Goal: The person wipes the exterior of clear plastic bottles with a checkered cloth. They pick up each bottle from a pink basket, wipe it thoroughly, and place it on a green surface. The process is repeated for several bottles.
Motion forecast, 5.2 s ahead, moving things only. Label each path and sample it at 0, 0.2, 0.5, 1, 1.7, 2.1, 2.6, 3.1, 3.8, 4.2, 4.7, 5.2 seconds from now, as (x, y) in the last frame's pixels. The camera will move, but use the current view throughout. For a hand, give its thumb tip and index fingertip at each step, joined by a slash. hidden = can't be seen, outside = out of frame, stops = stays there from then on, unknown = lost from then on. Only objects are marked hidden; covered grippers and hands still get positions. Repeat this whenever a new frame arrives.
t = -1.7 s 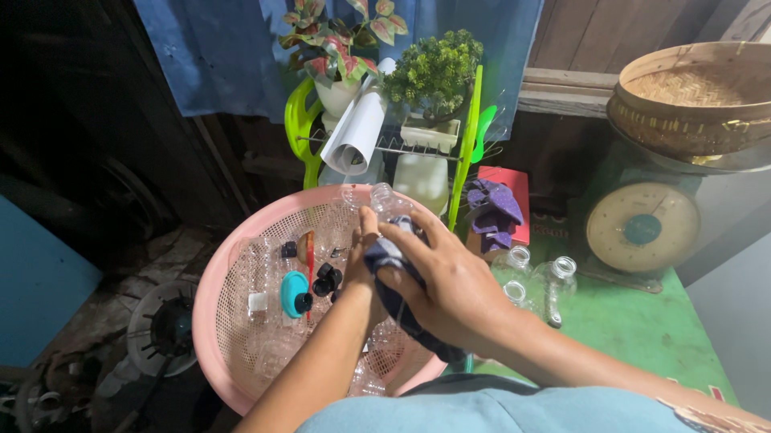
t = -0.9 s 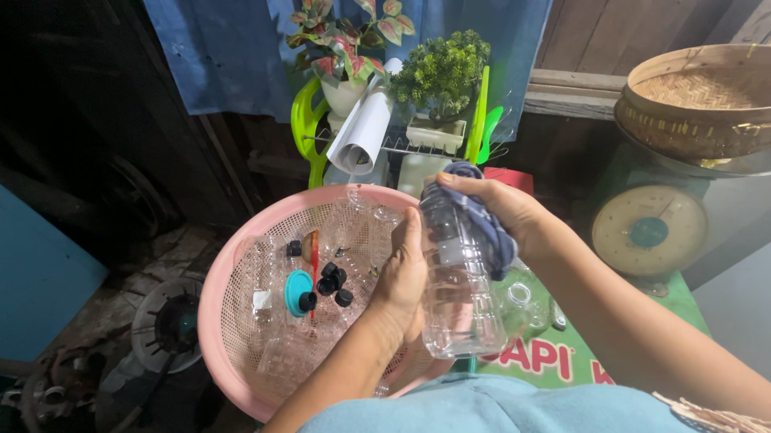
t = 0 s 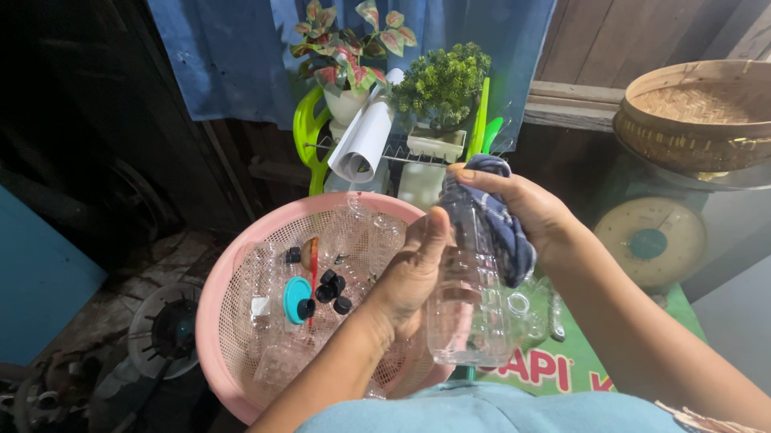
dark blue checkered cloth: (504, 223) (502, 222) (483, 233) (460, 245) (428, 293) (448, 247) (407, 291) (435, 249) (444, 236) (417, 288) (414, 310) (454, 288)
clear plastic bottle: (465, 277) (462, 279) (451, 287) (446, 284) (410, 262) (436, 291) (411, 289) (424, 301) (431, 286) (410, 288) (402, 272) (416, 251)
left hand: (431, 216)/(463, 229) (422, 208)/(471, 242) (453, 224)/(447, 231) (416, 208)/(450, 236) (385, 206)/(403, 226) (419, 225)/(425, 250) (383, 234)/(426, 238) (382, 229)/(447, 249) (376, 216)/(445, 237) (372, 218)/(422, 237) (376, 212)/(426, 242) (391, 194)/(435, 220)
right hand: (465, 173)/(451, 172) (467, 176)/(452, 174) (451, 193)/(454, 189) (442, 193)/(442, 172) (408, 259)/(402, 211) (415, 203)/(413, 202) (390, 274)/(385, 219) (397, 226)/(399, 194) (423, 188)/(427, 183) (396, 259)/(401, 212) (396, 337)/(379, 281) (428, 310)/(443, 242)

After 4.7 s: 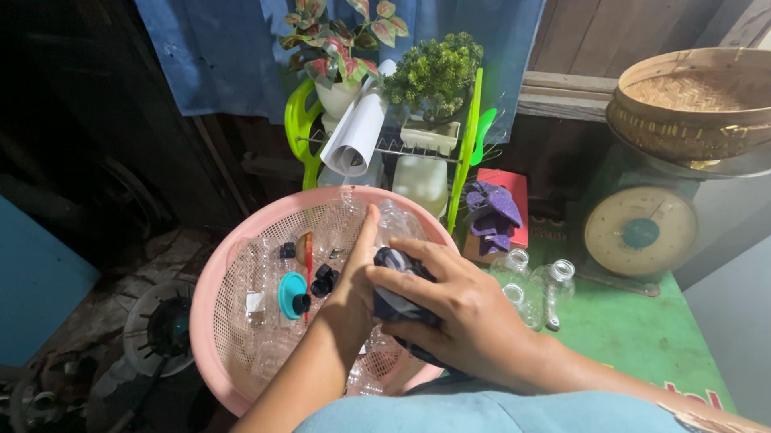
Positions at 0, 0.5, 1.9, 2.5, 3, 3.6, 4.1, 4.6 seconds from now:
dark blue checkered cloth: (406, 303) (447, 280) (458, 283) (495, 238) (503, 235) (534, 231) (503, 226) (494, 239)
clear plastic bottle: (395, 265) (410, 243) (425, 255) (470, 288) (457, 282) (483, 281) (458, 277) (458, 269)
left hand: (368, 205)/(420, 235) (382, 186)/(428, 212) (405, 187)/(426, 205) (458, 213)/(462, 229) (488, 242)/(451, 236) (482, 239)/(506, 247) (521, 291)/(460, 229) (448, 209)/(465, 240)
right hand: (389, 330)/(370, 275) (421, 303)/(434, 234) (433, 255)/(437, 207) (460, 174)/(455, 198) (467, 190)/(465, 188) (500, 176)/(484, 168) (472, 187)/(471, 184) (468, 184)/(447, 207)

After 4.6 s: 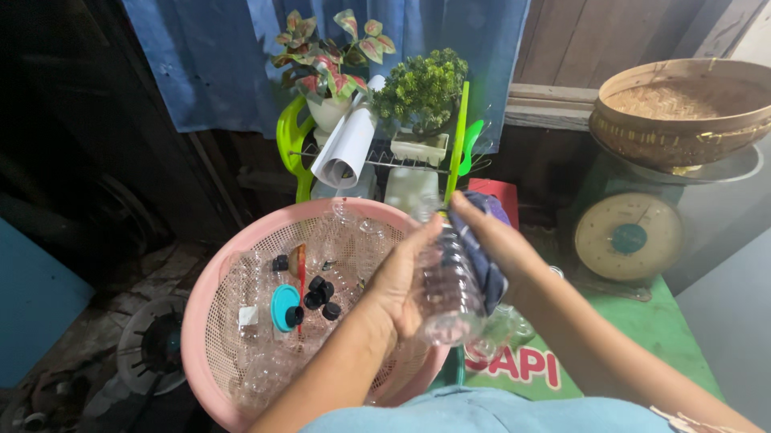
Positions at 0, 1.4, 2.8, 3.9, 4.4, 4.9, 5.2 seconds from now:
dark blue checkered cloth: (482, 247) (453, 295) (587, 339) (546, 304) (489, 271) (490, 268) (467, 238)
clear plastic bottle: (446, 277) (395, 261) (544, 340) (530, 357) stops
clear plastic bottle: (275, 376) (275, 376) (275, 376) (275, 376) (297, 375) (359, 330) (369, 303)
left hand: (436, 218)/(455, 248) (380, 211)/(401, 231) (464, 352)/(455, 303) (418, 334)/(416, 315) (320, 408)/(337, 361) (356, 284)/(354, 303) (356, 275)/(375, 269)
right hand: (456, 194)/(436, 217) (431, 286)/(415, 244) (555, 311)/(561, 284) (518, 252)/(513, 249) (485, 235)/(465, 240) (496, 231)/(471, 238) (501, 191)/(454, 220)

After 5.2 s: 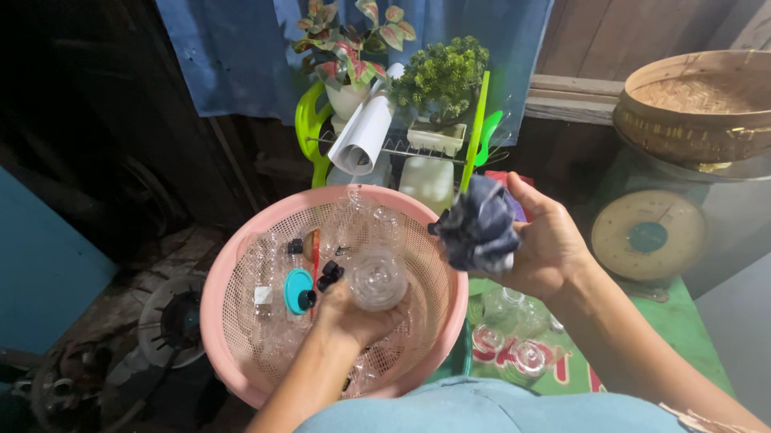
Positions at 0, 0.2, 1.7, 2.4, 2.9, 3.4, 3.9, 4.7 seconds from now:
dark blue checkered cloth: (478, 226) (481, 223) (443, 303) (477, 247) (471, 242) (487, 230) (466, 247) (473, 244)
clear plastic bottle: (376, 283) (383, 282) (414, 282) (457, 299) (442, 295) (450, 275) (431, 299) (429, 299)
left hand: (366, 261)/(385, 256) (371, 271)/(394, 260) (394, 245)/(396, 253) (412, 252)/(471, 283) (480, 285)/(424, 260) (433, 244)/(471, 265) (467, 303)/(418, 256) (428, 261)/(427, 252)
right hand: (515, 179)/(465, 208) (500, 193)/(467, 200) (409, 255)/(419, 211) (439, 212)/(427, 217) (447, 212)/(441, 216) (457, 193)/(443, 195) (442, 216)/(437, 219) (449, 208)/(443, 211)

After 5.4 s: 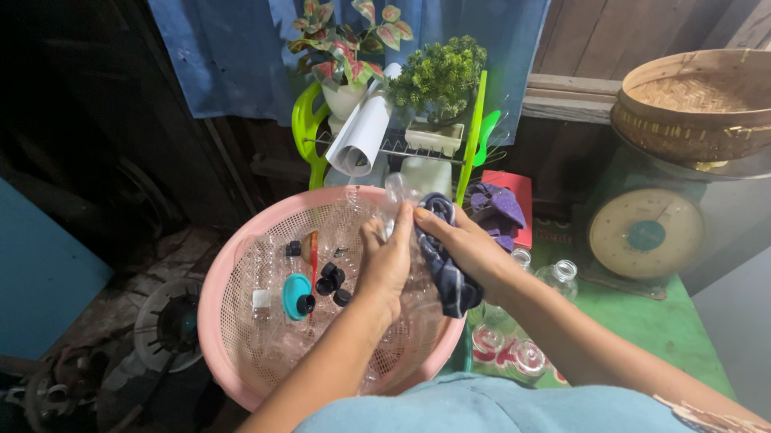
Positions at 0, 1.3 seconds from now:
dark blue checkered cloth: (446, 256) (410, 315)
clear plastic bottle: (412, 262) (377, 276)
left hand: (406, 206)/(390, 223) (398, 277)/(350, 245)
right hand: (418, 210)/(416, 214) (415, 272)/(412, 255)

